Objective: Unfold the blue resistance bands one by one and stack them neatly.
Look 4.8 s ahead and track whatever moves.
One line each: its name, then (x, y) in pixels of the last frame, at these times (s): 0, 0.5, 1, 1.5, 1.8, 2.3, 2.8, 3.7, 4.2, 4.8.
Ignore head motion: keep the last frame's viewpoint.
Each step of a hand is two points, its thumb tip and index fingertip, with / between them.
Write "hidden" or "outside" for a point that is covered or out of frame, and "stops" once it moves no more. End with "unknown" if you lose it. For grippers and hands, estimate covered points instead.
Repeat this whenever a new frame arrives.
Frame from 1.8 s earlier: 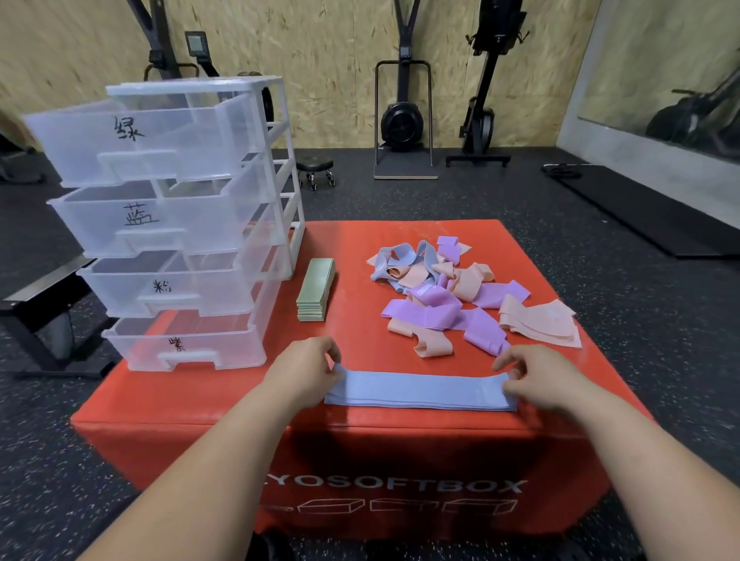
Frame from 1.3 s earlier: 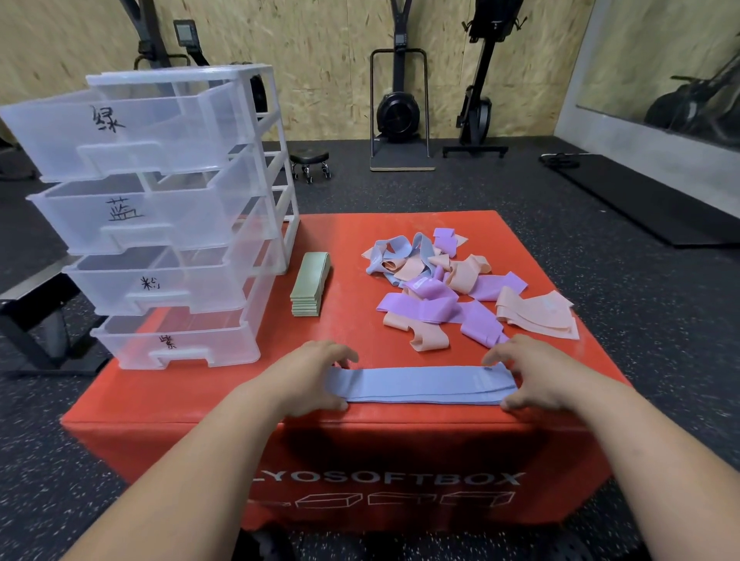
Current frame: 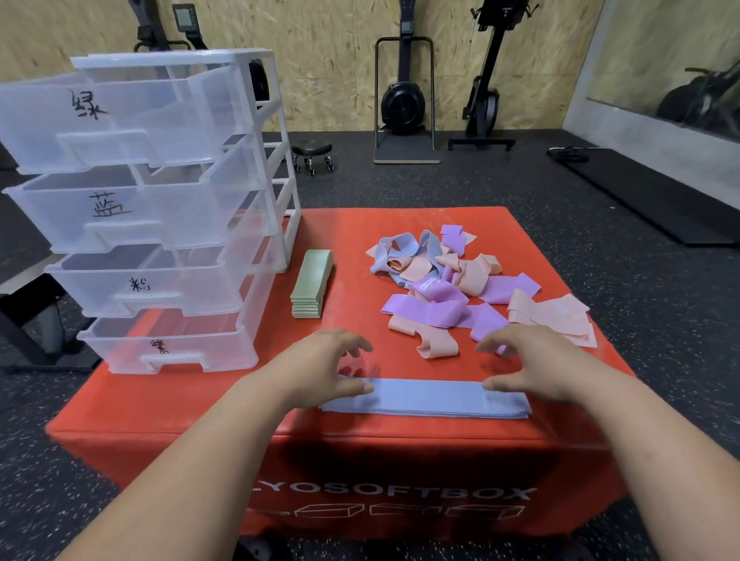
blue resistance band: (429, 253) (429, 253) (430, 258) (437, 268) (464, 262) (450, 287) (435, 287) (436, 271) (444, 287) (428, 309)
left hand: (372, 383)/(371, 345) (391, 324)/(385, 296) (390, 317)/(386, 290) (394, 315)/(390, 291) (411, 302)/(413, 283) (438, 287)/(436, 263) (412, 265)/(412, 253) (431, 286)/(430, 286) (412, 295)/(403, 296) (382, 325)/(373, 317)
right hand: (484, 387)/(476, 349) (432, 293)/(439, 275) (427, 278)/(439, 277) (478, 284)/(469, 275) (492, 250)/(493, 237) (454, 285)/(456, 269) (437, 277)/(439, 284) (443, 256)/(440, 252) (487, 269)/(486, 265) (498, 289)/(499, 286)

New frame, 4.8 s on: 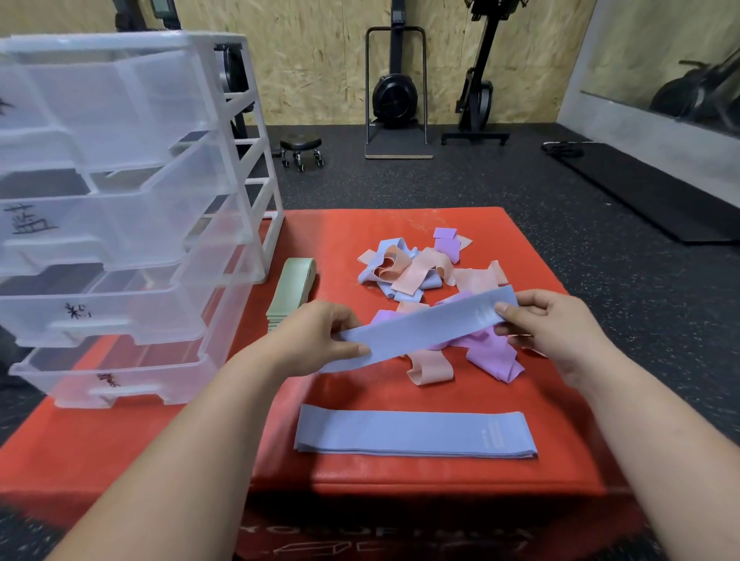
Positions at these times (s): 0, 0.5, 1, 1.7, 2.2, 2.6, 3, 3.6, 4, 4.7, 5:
blue resistance band: (419, 330) (424, 354) (415, 401) (414, 424) (414, 425) (415, 427) stops
blue resistance band: hidden hidden hidden (405, 295) (405, 295) (405, 295) (405, 295) (406, 285) (416, 246) (457, 291) (459, 272)
left hand: (367, 349)/(357, 341) (326, 356)/(323, 344) (311, 389)/(305, 374) (323, 412)/(319, 379) (318, 455)/(336, 393) (338, 446)/(342, 387) (365, 381)/(361, 349) (360, 334)/(359, 315) (365, 328)/(363, 311) (392, 332)/(392, 316) (407, 304)/(409, 282)
right hand: (498, 308)/(498, 304) (522, 352)/(518, 351) (518, 393)/(523, 389) (507, 424)/(508, 396) (510, 464)/(490, 411) (495, 464)/(481, 403) (436, 359)/(437, 329) (401, 303)/(407, 303) (449, 254)/(447, 240) (500, 293)/(496, 288) (479, 262)/(483, 247)

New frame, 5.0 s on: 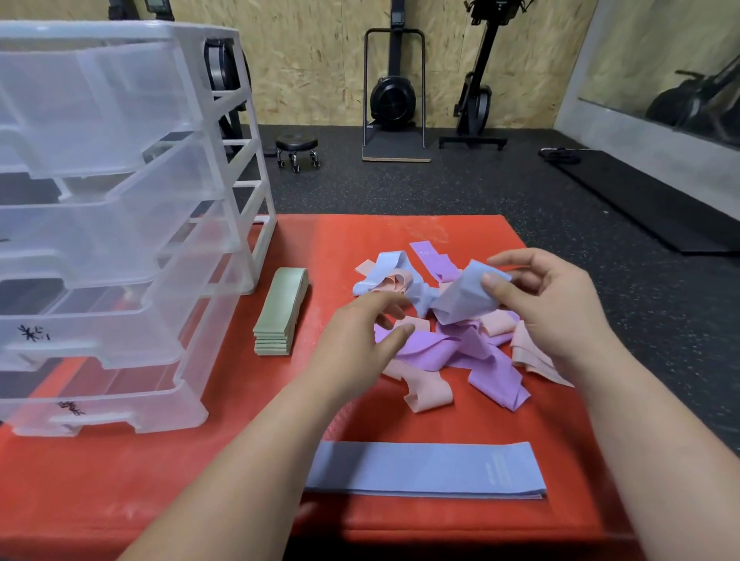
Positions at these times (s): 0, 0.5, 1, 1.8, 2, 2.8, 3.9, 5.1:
blue resistance band: (465, 294) (426, 314) (391, 318) (383, 311) (387, 323) (398, 319) (413, 443) (415, 457)
left hand: (407, 326)/(409, 301) (398, 315)/(397, 298) (375, 315)/(372, 300) (348, 307)/(350, 303) (369, 314)/(373, 308) (304, 293)/(304, 294) (291, 421)/(289, 406) (317, 503)/(331, 422)
right hand: (487, 283)/(491, 266) (440, 306)/(442, 288) (398, 333)/(393, 316) (414, 313)/(401, 283) (387, 324)/(372, 291) (467, 331)/(465, 322) (520, 430)/(523, 410) (504, 506)/(488, 434)

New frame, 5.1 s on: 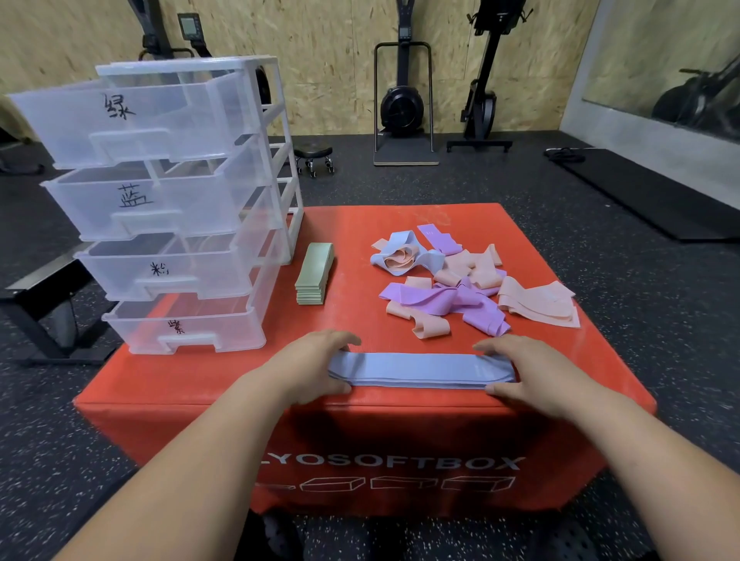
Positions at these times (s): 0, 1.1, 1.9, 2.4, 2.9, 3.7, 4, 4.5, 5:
blue resistance band: (405, 252) (405, 252) (407, 253) (450, 269) (448, 262) (420, 283) (416, 282) (422, 287) (416, 300)
left hand: (350, 388)/(358, 338) (374, 325)/(369, 298) (384, 300)/(381, 279) (395, 292)/(395, 275) (423, 276)/(421, 252) (400, 280)/(409, 257) (401, 268)/(402, 240) (419, 269)/(417, 262) (410, 261)/(416, 264)
right hand: (486, 392)/(474, 347) (439, 313)/(438, 291) (423, 263)/(433, 249) (473, 259)/(471, 238) (474, 254)/(470, 240) (455, 275)/(449, 257) (431, 295)/(422, 272) (435, 265)/(420, 244) (430, 265)/(422, 249)

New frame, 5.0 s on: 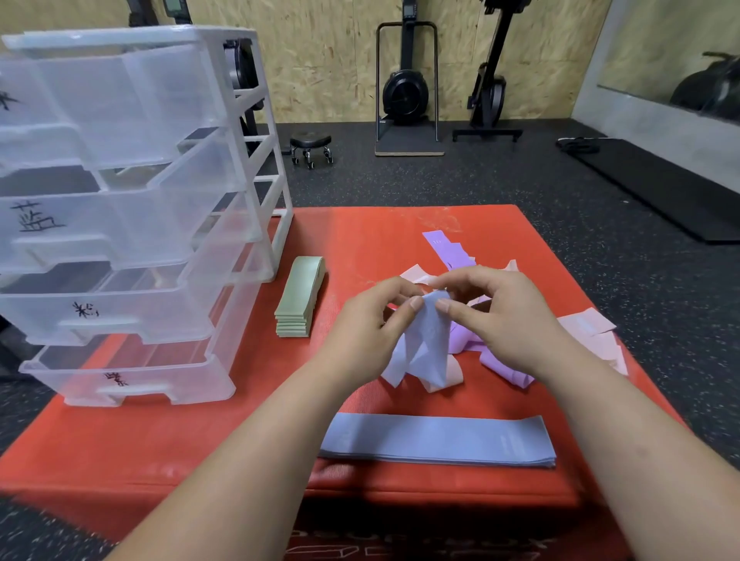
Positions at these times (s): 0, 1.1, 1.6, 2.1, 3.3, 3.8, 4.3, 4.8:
blue resistance band: (422, 337) (429, 327) (440, 386) (427, 454) (427, 453) (445, 451) (452, 448) hidden
left hand: (415, 300)/(423, 304) (319, 291)/(324, 296) (318, 357)/(314, 361) (310, 412)/(315, 383) (332, 457)/(345, 394) (387, 456)/(394, 394) (397, 462)/(404, 421) (446, 425)/(446, 406)
right hand: (442, 306)/(432, 285) (504, 345)/(503, 344) (545, 373)/(545, 355) (530, 422)/(532, 403) (525, 478)/(504, 421) (525, 439)/(511, 404) (530, 447)/(523, 397) (511, 414)/(514, 374)

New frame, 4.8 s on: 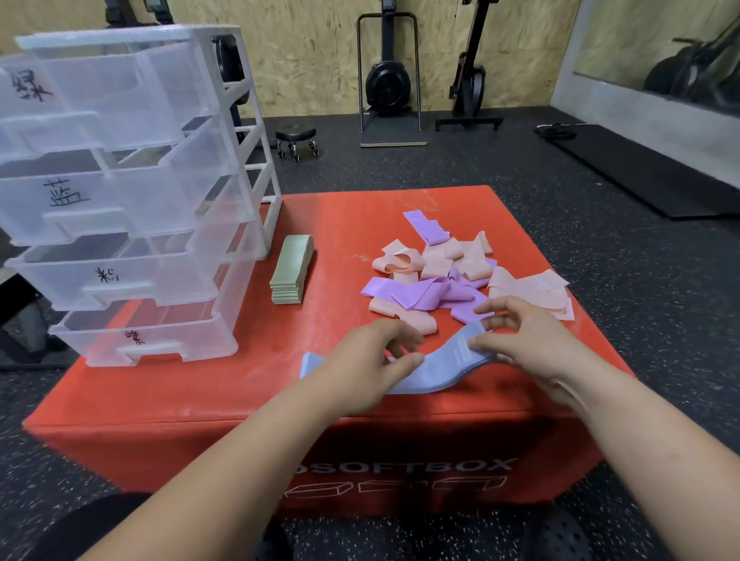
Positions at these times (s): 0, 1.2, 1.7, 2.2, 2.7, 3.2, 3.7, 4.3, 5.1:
stack of blue resistance bands: (414, 374) (335, 352) (317, 367) (326, 371) (326, 371) (330, 370) (336, 374) (310, 321) (338, 262)
left hand: (417, 355)/(417, 342) (303, 329)/(297, 309) (263, 358)/(254, 344) (312, 395)/(319, 334) (305, 393)/(311, 342) (317, 394)/(323, 343) (320, 392)/(323, 348) (320, 317)/(315, 304) (349, 285)/(331, 264)
right hand: (470, 346)/(473, 315) (353, 381)/(350, 321) (340, 390)/(338, 331) (339, 390)/(340, 330) (343, 395)/(343, 341) (341, 395)/(343, 352) (342, 366)/(365, 331) (328, 294)/(301, 252) (348, 250)/(340, 229)

